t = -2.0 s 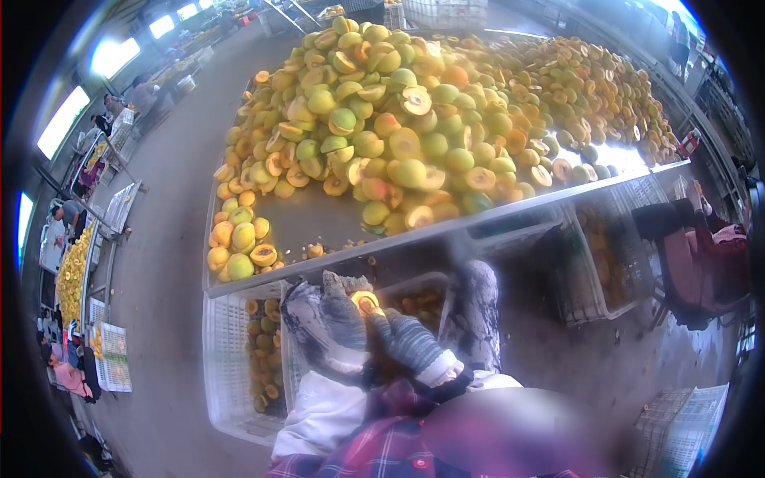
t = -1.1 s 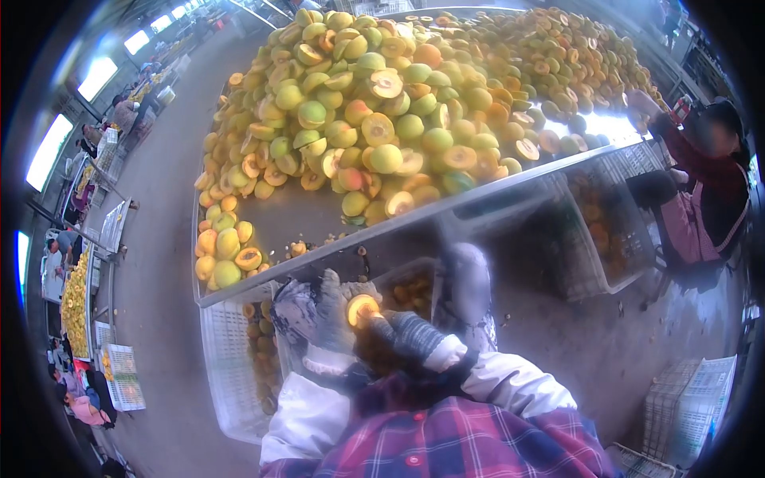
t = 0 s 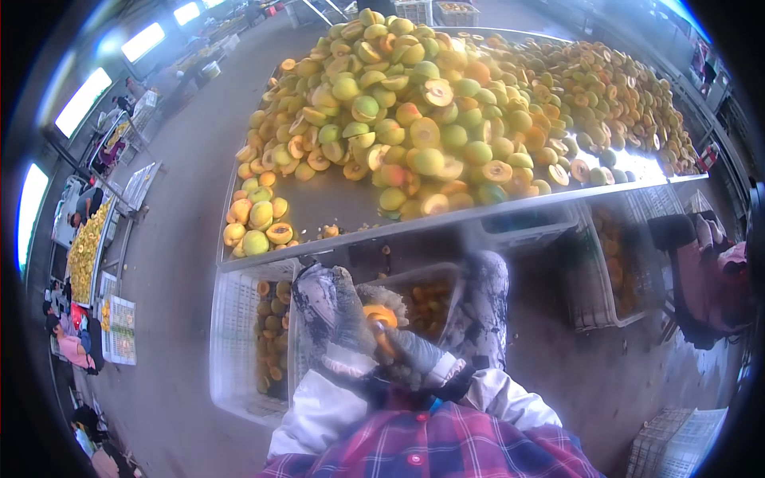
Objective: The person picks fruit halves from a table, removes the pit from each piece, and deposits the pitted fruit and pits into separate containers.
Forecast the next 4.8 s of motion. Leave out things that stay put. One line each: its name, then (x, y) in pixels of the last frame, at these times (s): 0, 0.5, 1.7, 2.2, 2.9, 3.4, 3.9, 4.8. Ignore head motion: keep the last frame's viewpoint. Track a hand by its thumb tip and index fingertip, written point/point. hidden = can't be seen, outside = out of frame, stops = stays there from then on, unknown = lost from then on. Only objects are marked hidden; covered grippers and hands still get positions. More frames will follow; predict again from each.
small metal pitting knife: (378, 327) (376, 342) (397, 309) (380, 276) (389, 296) (401, 301) (391, 322) (393, 314)
yellow peach half: hidden hidden (340, 227) (370, 280) (383, 286) (395, 288) hidden hidden
yellow-green peach half: (392, 200) (392, 200) (392, 200) (392, 200) (392, 200) (392, 200) (392, 200) (358, 205)
left hand: (348, 271)/(384, 294) (289, 238)/(278, 229) (355, 215)/(351, 209) (363, 265)/(357, 264) (375, 262)/(386, 267) (375, 241)/(405, 273) (303, 277)/(318, 287) (351, 187)/(362, 196)
right hand: (394, 318)/(380, 348) (376, 350)/(370, 346) (395, 309)/(390, 310) (385, 294)/(378, 282) (393, 313)/(385, 301) (397, 318)/(389, 314) (413, 322)/(397, 325) (395, 320)/(391, 309)

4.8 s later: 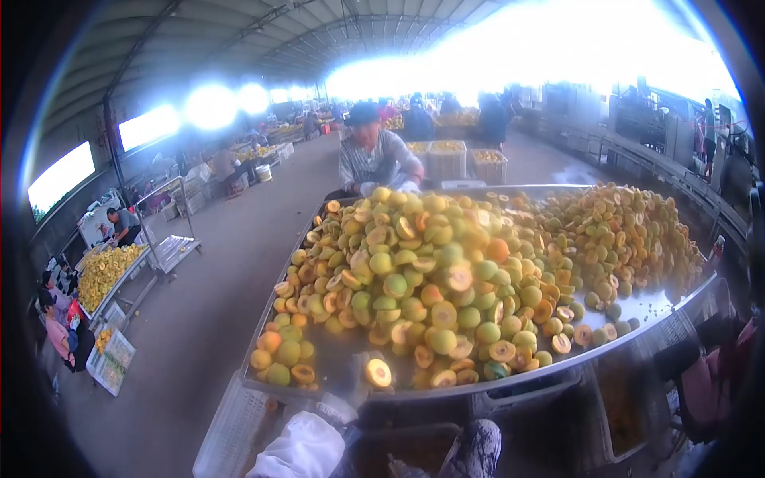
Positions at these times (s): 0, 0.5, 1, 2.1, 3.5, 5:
small metal pitting knife: (392, 460) (393, 435) (392, 437) hidden (390, 460) (389, 441)
yellow-green peach half: (378, 373) (382, 427) (388, 431) (404, 446) hidden hidden
yellow-orange peach half: (423, 356) (423, 356) (423, 356) (423, 356) hidden (390, 434)
left hand: (374, 358)/(382, 364) (369, 408)/(381, 406) (381, 423)/(380, 413) (405, 412)/(412, 427) (413, 364)/(418, 342) (385, 426)/(378, 419)
right hand: (393, 465)/(391, 455) (398, 450)/(394, 441) (392, 446)/(389, 443) (396, 462)/(381, 458) (392, 469)/(385, 464) (383, 460)/(389, 440)

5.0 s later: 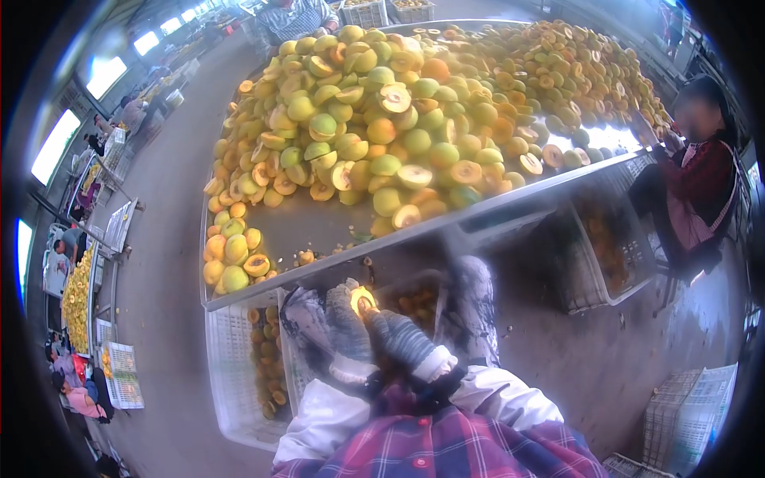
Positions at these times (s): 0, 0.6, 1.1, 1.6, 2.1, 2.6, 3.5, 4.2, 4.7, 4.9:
small metal pitting knife: (367, 310) (373, 321) (377, 311) (376, 310) (380, 315) (375, 313) (375, 307) (381, 321) (372, 331) (369, 342)
yellow-orange peach half: (362, 301) (377, 315) (380, 306) (375, 303) (402, 301) (390, 303) (380, 298) (378, 316) (376, 322) (373, 331)
left hand: (354, 292)/(343, 285) (368, 299)/(355, 290) (349, 294)/(347, 285) (359, 302)/(352, 288) (388, 290)/(382, 286) (360, 272)/(372, 280) (340, 266)/(375, 283) (371, 284)/(382, 289) (358, 285)/(377, 301) (349, 291)/(373, 304)
right hand: (368, 336)/(366, 308) (377, 343)/(372, 326) (380, 328)/(375, 314) (383, 326)/(372, 311) (383, 327)/(373, 319) (390, 322)/(372, 323) (405, 316)/(381, 316) (388, 345)/(379, 333) (388, 339)/(368, 352) (372, 357)/(362, 349)

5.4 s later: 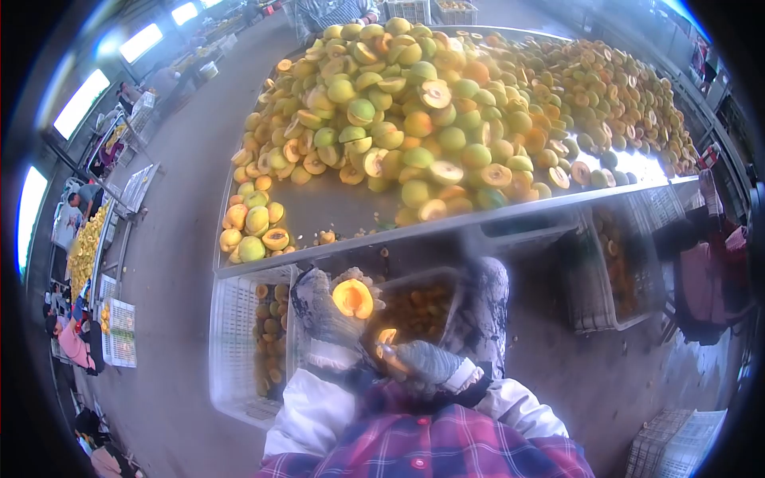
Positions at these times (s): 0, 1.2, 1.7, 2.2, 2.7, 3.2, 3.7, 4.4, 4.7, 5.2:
small metal pitting knife: (384, 349) (380, 341) (358, 299) (341, 350) (387, 315) (381, 320) (396, 290) (378, 289) (380, 289) (385, 298)
yellow-orange peach half: (353, 299) (313, 292) (331, 288) (306, 314) hidden hidden hidden hidden hidden hidden
yellow peach half: (374, 161) (374, 161) (374, 161) (374, 161) (374, 161) (373, 180) (349, 243) (366, 287) (372, 284) (386, 284)
left hand: (315, 267)/(356, 271) (284, 263)/(308, 262) (304, 265)/(326, 261) (312, 299)/(292, 298) (357, 190)/(343, 172) (376, 185)/(361, 173) (315, 219)/(354, 227) (374, 283)/(364, 263) (378, 279)/(370, 264) (393, 278)/(371, 261)
right hand: (390, 357)/(378, 352) (393, 351)/(381, 342) (347, 296)/(344, 283) (338, 356)/(334, 349) (376, 324)/(374, 323) (380, 327)/(378, 320) (396, 305)/(382, 285) (383, 312)/(376, 290) (382, 307)/(376, 292) (391, 318)/(383, 300)

